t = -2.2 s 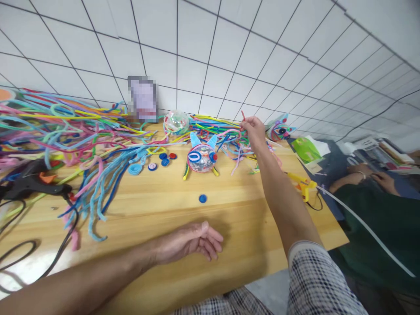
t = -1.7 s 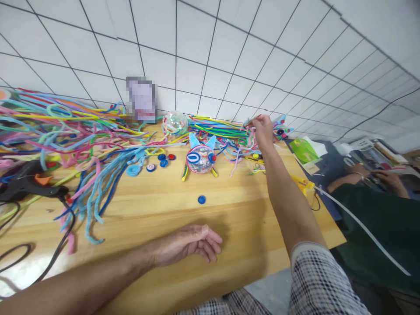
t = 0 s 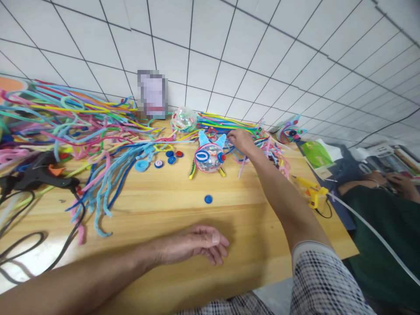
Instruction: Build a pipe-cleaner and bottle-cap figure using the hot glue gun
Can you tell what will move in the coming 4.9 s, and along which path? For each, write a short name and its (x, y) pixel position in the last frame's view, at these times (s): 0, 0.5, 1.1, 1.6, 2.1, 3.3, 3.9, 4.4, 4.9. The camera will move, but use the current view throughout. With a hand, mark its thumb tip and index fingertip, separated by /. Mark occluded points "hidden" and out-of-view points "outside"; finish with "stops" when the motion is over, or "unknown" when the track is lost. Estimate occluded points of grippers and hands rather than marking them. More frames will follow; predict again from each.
light blue pipe-cleaner triangle: hidden hidden hidden hidden hidden (223, 241) (225, 230) (221, 233) (218, 235)
small red coiled disc: hidden hidden hidden hidden hidden (227, 241) (219, 236) (218, 233) (220, 230)
left hand: (220, 239)/(228, 247) (219, 237)/(227, 247) (219, 237)/(227, 247) (219, 237)/(228, 247) (220, 239)/(228, 247) (224, 249)/(220, 240) (219, 243)/(212, 238) (217, 244)/(216, 231) (219, 245)/(217, 231)
right hand: (231, 137)/(227, 137) (230, 140)/(227, 139) (233, 142)/(229, 141) (231, 142)/(225, 139) (233, 142)/(230, 142) (232, 238)/(226, 242) (262, 228)/(262, 224) (313, 207)/(321, 206) (302, 196)/(308, 201)

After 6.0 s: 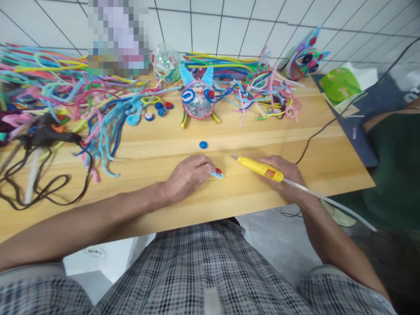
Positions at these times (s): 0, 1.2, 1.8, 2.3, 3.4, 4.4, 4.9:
yellow hot glue gun: (261, 169) (243, 170) stops
light blue pipe-cleaner triangle: (217, 174) (216, 165) stops
small red coiled disc: (219, 171) (215, 161) stops
left hand: (211, 170)/(215, 172) (209, 165)/(212, 163) stops
right hand: (261, 172)/(253, 163) (248, 162)/(237, 161) stops

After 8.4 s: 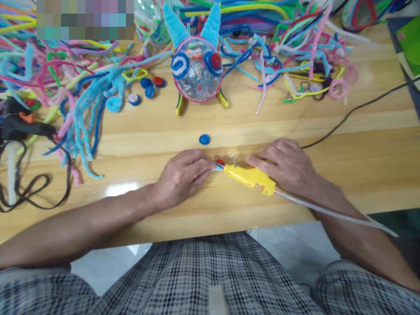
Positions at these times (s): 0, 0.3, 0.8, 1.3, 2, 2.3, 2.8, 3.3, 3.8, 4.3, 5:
yellow hot glue gun: (251, 178) (254, 178) (253, 179) (252, 178) (255, 179) (254, 178) (255, 178) (255, 177) (253, 178) (252, 177) (266, 169)
small red coiled disc: (220, 162) (220, 162) (221, 163) (221, 162) (220, 162) (220, 162) (221, 162) (219, 163) (219, 161) (220, 162) (228, 153)

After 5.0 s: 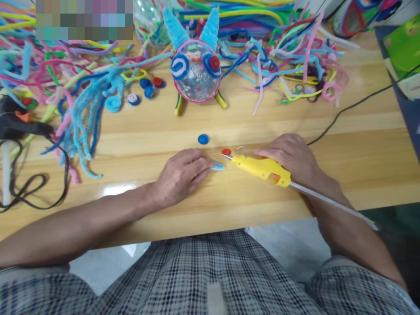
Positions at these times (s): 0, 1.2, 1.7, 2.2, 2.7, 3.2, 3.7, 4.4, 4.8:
yellow hot glue gun: (262, 168) (285, 128) (273, 134) (286, 130) (285, 143) (285, 143) outside (317, 105) (270, 110)
light blue pipe-cleaner triangle: (218, 166) (216, 169) (215, 170) (215, 171) (206, 178) (206, 178) (211, 177) (205, 178) (205, 178)
small red coiled disc: (226, 152) (249, 118) (244, 129) (251, 120) (238, 143) (228, 211) stops
left hand: (209, 168)/(214, 167) (210, 167)/(213, 168) (209, 167)/(213, 169) (209, 168)/(211, 169) (211, 169)/(210, 158) (209, 164)/(213, 162) (213, 171)/(212, 176) (195, 145)/(197, 139) (204, 159)/(209, 144)
right hand: (262, 165)/(250, 154) (274, 140)/(271, 137) (267, 145)/(267, 141) (273, 141)/(272, 141) (272, 163)/(266, 158) (273, 163)/(271, 159) (392, 110)/(395, 118) (289, 125)/(308, 127) (254, 124)/(263, 123)

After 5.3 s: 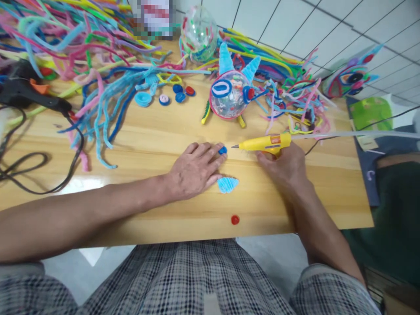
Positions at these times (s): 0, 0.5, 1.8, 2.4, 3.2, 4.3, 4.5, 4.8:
left hand: (221, 175)/(225, 157) (220, 168)/(224, 156) (216, 149)/(220, 143) (216, 147)/(217, 150) (220, 177)/(227, 159) stops

